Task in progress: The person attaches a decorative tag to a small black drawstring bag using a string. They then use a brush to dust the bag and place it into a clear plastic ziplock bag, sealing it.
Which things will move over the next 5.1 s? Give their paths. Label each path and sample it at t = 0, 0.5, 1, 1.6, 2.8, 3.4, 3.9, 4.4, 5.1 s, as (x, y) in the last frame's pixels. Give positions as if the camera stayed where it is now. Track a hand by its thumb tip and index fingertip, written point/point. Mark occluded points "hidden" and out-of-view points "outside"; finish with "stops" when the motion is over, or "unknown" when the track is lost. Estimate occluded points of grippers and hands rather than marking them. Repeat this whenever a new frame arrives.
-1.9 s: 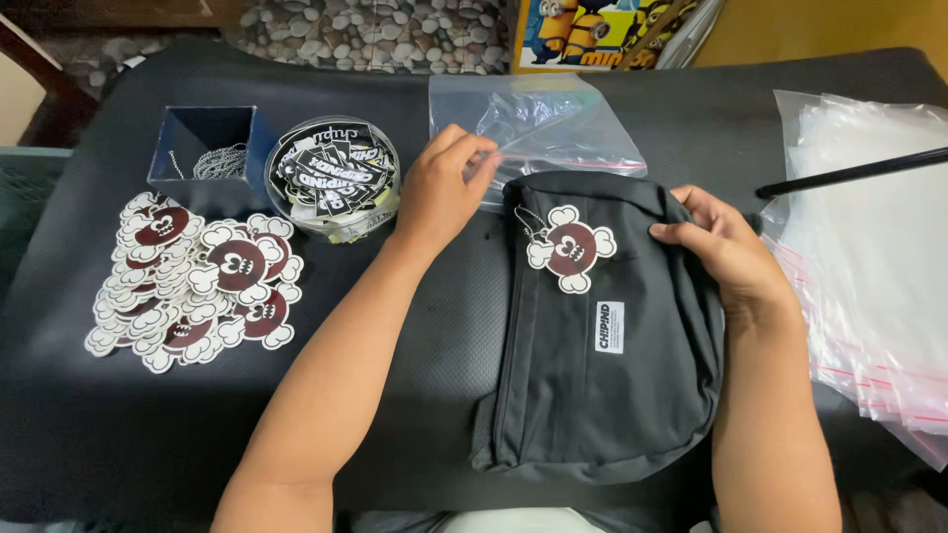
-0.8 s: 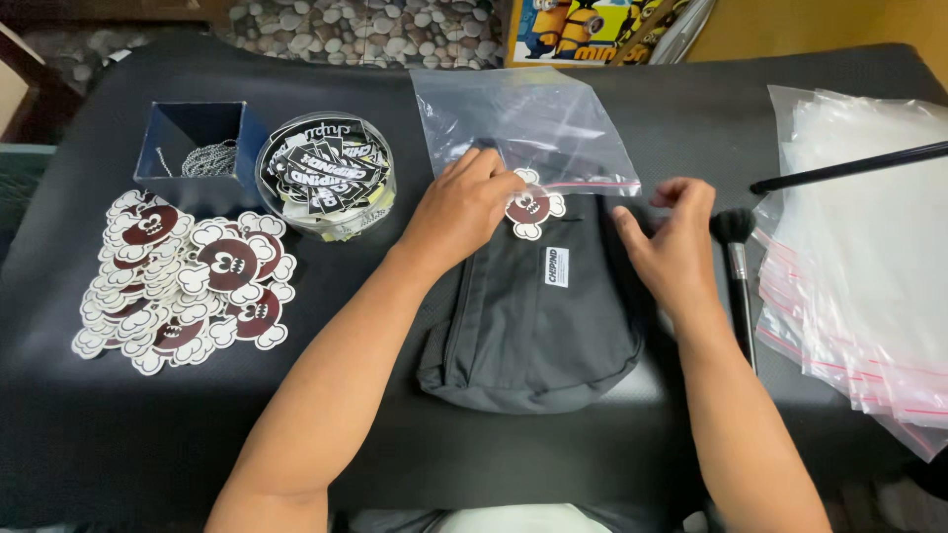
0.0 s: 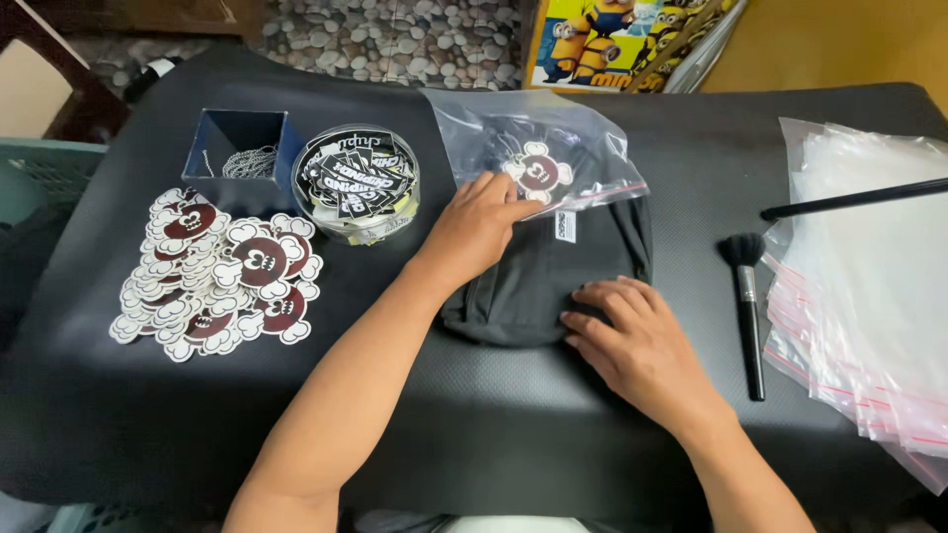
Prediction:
black fabric bag with skull tag: (551, 237) (547, 244) (547, 244) (541, 289) (565, 213) (561, 232) (561, 214) (559, 248) (552, 216)
clear ziplock bag: (536, 151) (532, 151) (550, 156) (558, 184) (564, 179) (559, 192) (560, 189) (558, 224) (552, 221)
left hand: (509, 219)/(532, 213) (509, 220)/(524, 213) (494, 224)/(493, 217) (484, 264)/(490, 259) (483, 254)/(494, 244) (469, 281)/(473, 273) (479, 290)/(485, 282) (463, 327)/(466, 323) (490, 342)/(506, 312)
right hand: (569, 339)/(566, 321) (645, 231)/(657, 197) (648, 209)/(646, 199) (624, 352)/(652, 304) (598, 295)/(600, 282) (604, 321)/(595, 308) (602, 301)/(610, 272) (539, 364)/(557, 343) (578, 331)/(576, 293)

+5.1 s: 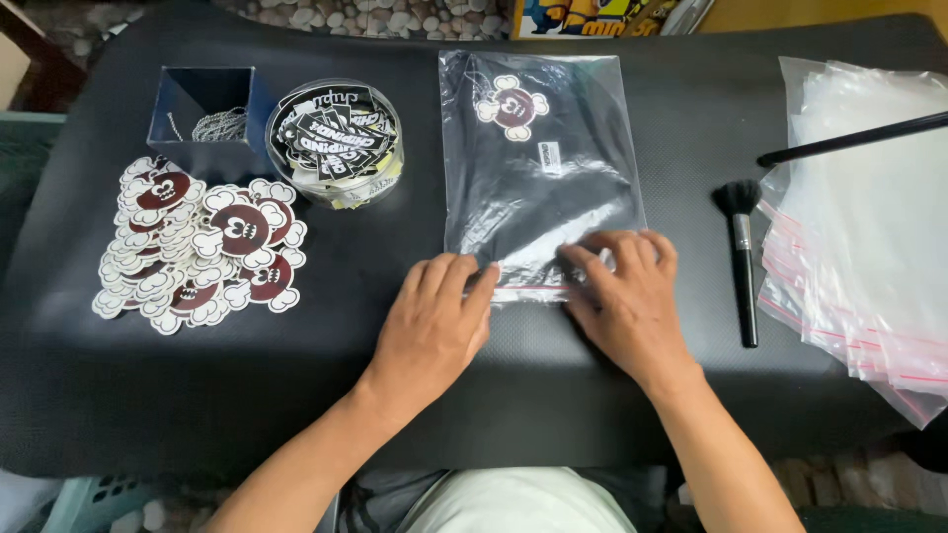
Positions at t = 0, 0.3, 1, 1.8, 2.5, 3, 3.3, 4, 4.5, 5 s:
left hand: (481, 301)/(496, 271) (479, 279)/(487, 282) (462, 288)/(469, 288) (449, 291)/(446, 259) (433, 297)/(442, 275) (523, 302)/(523, 312) (525, 306)/(519, 317) stops
right hand: (571, 288)/(567, 249) (585, 272)/(584, 253) (620, 283)/(607, 264) (663, 289)/(662, 255) (656, 296)/(651, 295) (655, 297)/(650, 290) (633, 307)/(639, 291) (593, 326)/(574, 308) stops

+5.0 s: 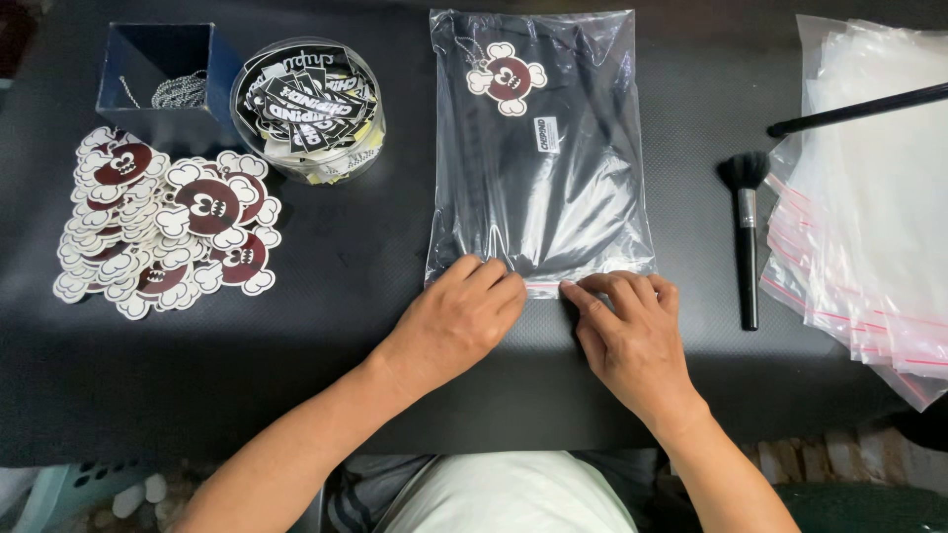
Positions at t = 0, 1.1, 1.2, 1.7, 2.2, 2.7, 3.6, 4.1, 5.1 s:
left hand: (510, 294)/(506, 306) (512, 304)/(514, 304) (513, 303)/(514, 305) (521, 311)/(538, 291) (515, 317)/(538, 291) (515, 316)/(538, 287) (519, 319)/(549, 288) (497, 316)/(500, 288) (433, 288)/(420, 266)
right hand: (586, 311)/(568, 286) (580, 310)/(556, 285) (580, 309)/(554, 288) (583, 315)/(554, 290) (631, 315)/(608, 286) (627, 314)/(600, 288) (635, 319)/(605, 285) (636, 316)/(619, 286) (636, 321)/(614, 289)

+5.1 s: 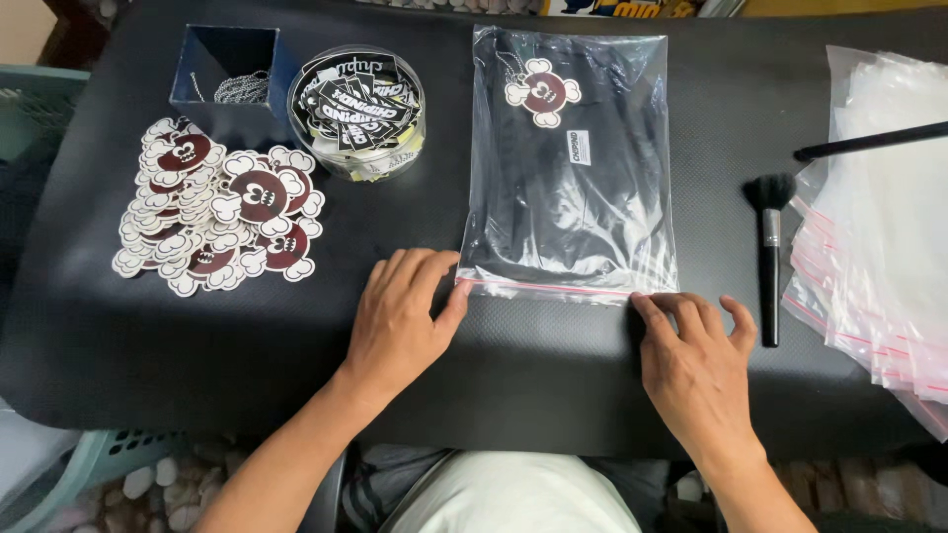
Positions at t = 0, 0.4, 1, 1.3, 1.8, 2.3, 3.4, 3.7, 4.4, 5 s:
clear ziplock bag: (570, 163) (565, 165) (550, 166) (544, 164) (556, 168) (573, 161) (575, 166) stops
black rectangular logo sticker: hidden hidden (366, 102) (370, 109) (402, 43) (563, 346) (576, 192) stops
left hand: (466, 284)/(455, 262) (486, 307)/(475, 257) (475, 289)/(482, 275) (473, 289)/(478, 276) (487, 292)/(492, 271) (529, 257)/(527, 259) (494, 296)/(508, 290) (538, 295)/(540, 279) (642, 287)/(646, 298) (649, 284)/(646, 300)
right hand: (660, 330)/(640, 297) (653, 288)/(635, 263) (392, 111)/(390, 97) (393, 117)/(383, 101) (431, 70)/(427, 44) (590, 368)/(564, 345) (693, 315)/(711, 288) (698, 281)/(710, 254) (682, 291)/(685, 254) (680, 300)/(679, 286)

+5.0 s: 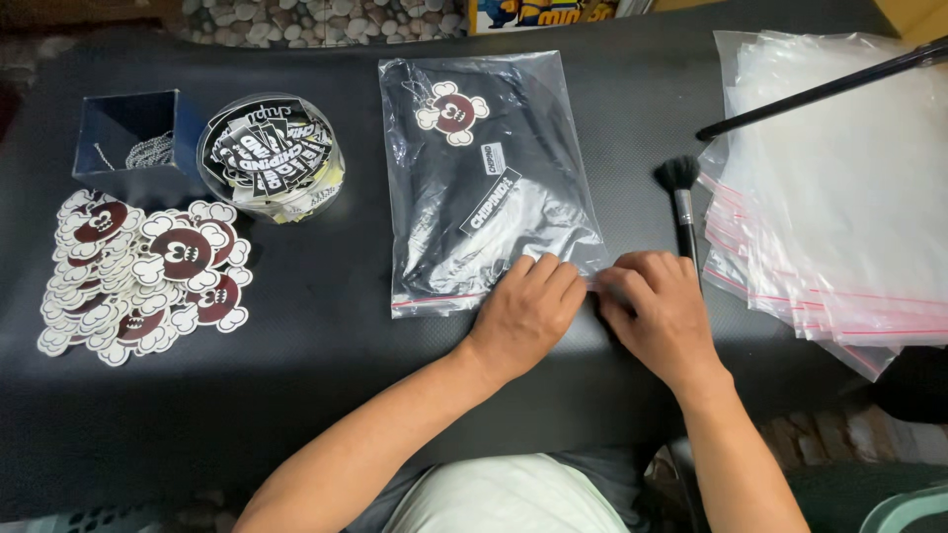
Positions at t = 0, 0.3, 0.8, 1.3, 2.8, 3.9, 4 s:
left hand: (568, 279)/(568, 294) (568, 281)/(566, 295) (560, 280)/(560, 295) (559, 284)/(558, 296) (537, 322)/(535, 305) (549, 330)/(543, 296) (549, 331)/(542, 296)
right hand: (606, 288)/(600, 276) (604, 286)/(603, 279) (604, 289)/(599, 280) (588, 285)/(585, 282) (604, 321)/(586, 303) (589, 326)/(565, 287) (582, 325)/(557, 292)

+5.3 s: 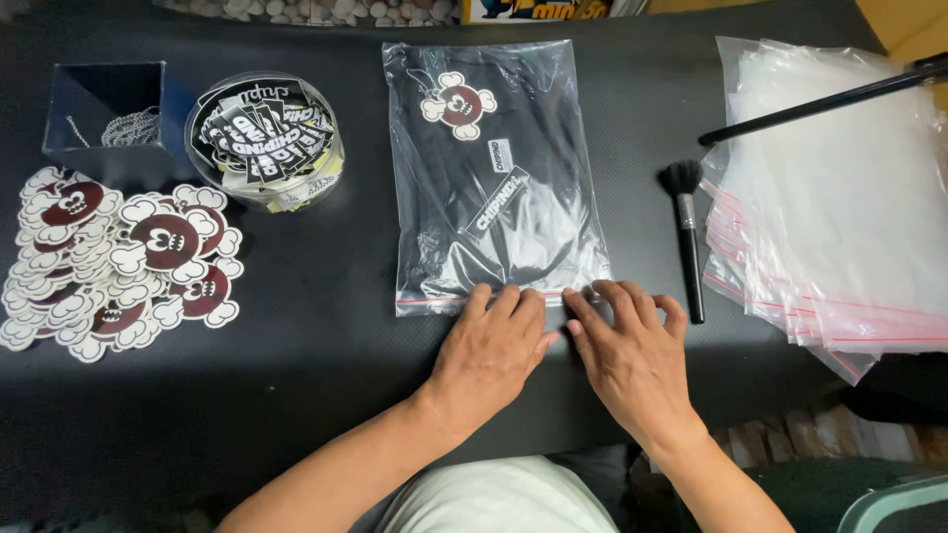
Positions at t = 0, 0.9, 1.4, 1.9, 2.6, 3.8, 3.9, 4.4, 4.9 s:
black fabric bag with skull tag: (493, 170) (483, 173) stops
clear ziplock bag: (495, 175) (483, 176) stops
left hand: (556, 335)/(540, 302) (410, 314)/(426, 294) (399, 312)/(409, 313) (397, 331)/(406, 313) (393, 328)/(400, 309) (426, 353)/(401, 309) (424, 352)/(398, 310) (415, 341)/(406, 311) (416, 328)/(405, 305)
right hand: (574, 321)/(568, 292) (541, 326)/(536, 295) (474, 328)/(444, 305) stops

